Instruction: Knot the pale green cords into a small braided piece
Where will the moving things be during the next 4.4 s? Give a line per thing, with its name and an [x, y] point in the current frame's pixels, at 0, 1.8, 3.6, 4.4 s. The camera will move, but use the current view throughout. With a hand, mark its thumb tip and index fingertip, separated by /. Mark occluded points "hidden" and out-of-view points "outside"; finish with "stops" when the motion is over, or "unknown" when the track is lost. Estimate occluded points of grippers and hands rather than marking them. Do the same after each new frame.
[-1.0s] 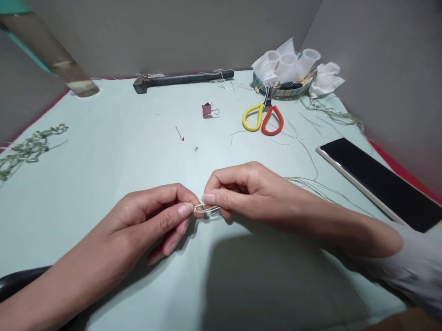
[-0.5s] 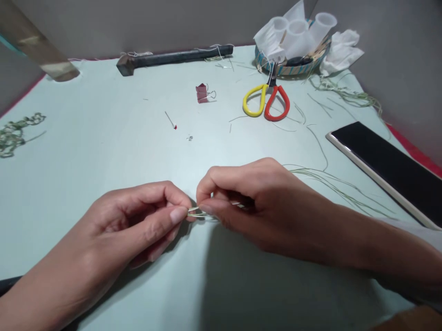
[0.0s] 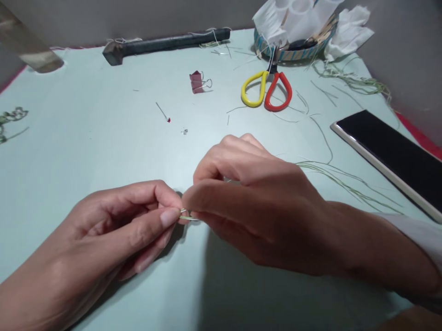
bunch of pale green cords: [186, 216] [184, 212] [182, 206] [181, 206]
left hand: [172, 195]/[183, 199] [176, 208]/[175, 217] [154, 206]/[160, 206] [168, 207]/[172, 206]
right hand: [206, 198]/[192, 215] [206, 195]/[203, 229] [206, 205]/[202, 222] [205, 194]/[221, 235]

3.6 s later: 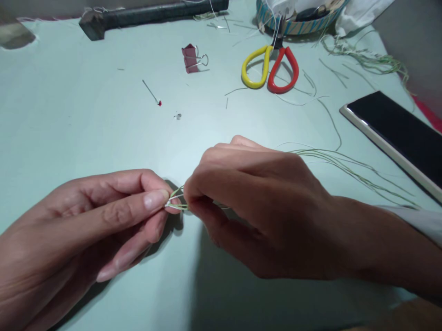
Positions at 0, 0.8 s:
left hand: [145, 198]/[153, 198] [160, 199]/[165, 197]
right hand: [203, 196]/[198, 215] [200, 184]/[220, 230]

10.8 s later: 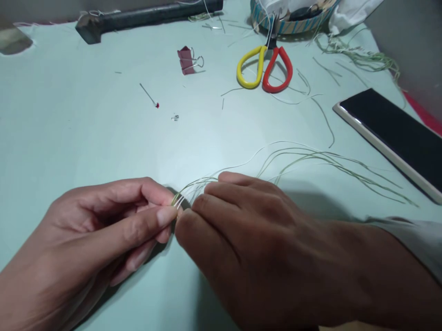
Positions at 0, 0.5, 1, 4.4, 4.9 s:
bunch of pale green cords: [178, 199] [182, 215] [182, 206] [187, 217] [201, 216]
left hand: [177, 206]/[172, 224] [172, 215]/[170, 208] [172, 206]/[167, 206] unknown
right hand: [202, 232]/[210, 267] [182, 192]/[198, 203] [218, 205]/[232, 216] [188, 203]/[188, 211] [247, 195]/[249, 206]

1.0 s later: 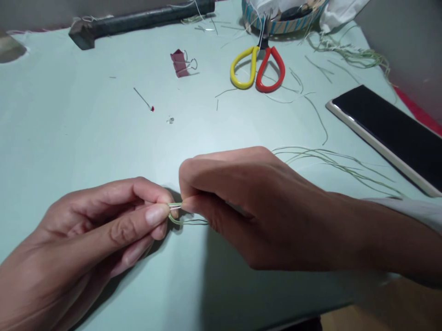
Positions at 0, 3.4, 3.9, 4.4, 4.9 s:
bunch of pale green cords: [176, 208] [180, 218] [195, 217] [210, 218] [173, 219]
right hand: [212, 205]/[224, 216] [181, 204]/[179, 212] [239, 194]/[239, 205] unknown

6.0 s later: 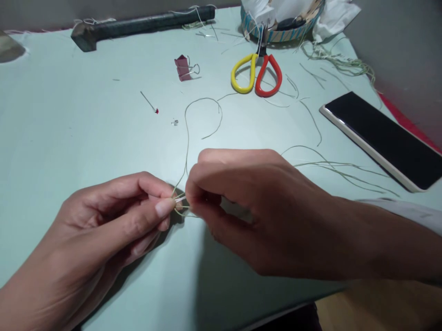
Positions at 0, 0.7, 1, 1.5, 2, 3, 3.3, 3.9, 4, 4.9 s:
bunch of pale green cords: [180, 200] [181, 198] [180, 195] [183, 205] [185, 201] [185, 199] [193, 201] [186, 195] [185, 193] [186, 198]
left hand: [180, 199]/[171, 209] [180, 201]/[172, 209] [181, 200]/[174, 205] [181, 205]/[174, 200] [177, 205]/[175, 199] [178, 206]/[177, 196] unknown
right hand: [207, 204]/[219, 225] [196, 192]/[199, 194] [189, 191]/[218, 214] [204, 202]/[211, 216] [190, 211]/[206, 216] [192, 211]/[203, 213] [205, 209]/[215, 219] [202, 202]/[212, 205] [203, 203]/[212, 201] [200, 194]/[208, 206]

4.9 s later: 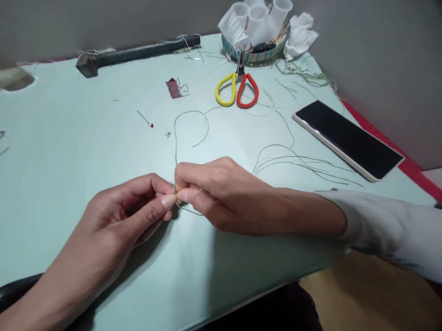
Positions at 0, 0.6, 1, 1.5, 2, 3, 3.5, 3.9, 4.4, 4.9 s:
bunch of pale green cords: [177, 196] [205, 188] [200, 188] [179, 199] [179, 204] [168, 199] [170, 197] [174, 196] [179, 187] [173, 207]
right hand: [188, 192]/[194, 201] [281, 151]/[289, 164] [296, 130]/[286, 137] [182, 228]/[192, 237] [180, 178]/[184, 187] [159, 246]/[168, 233] [191, 223]/[179, 228] [172, 230]/[174, 237] [177, 196]/[169, 210] [167, 191]/[179, 200]

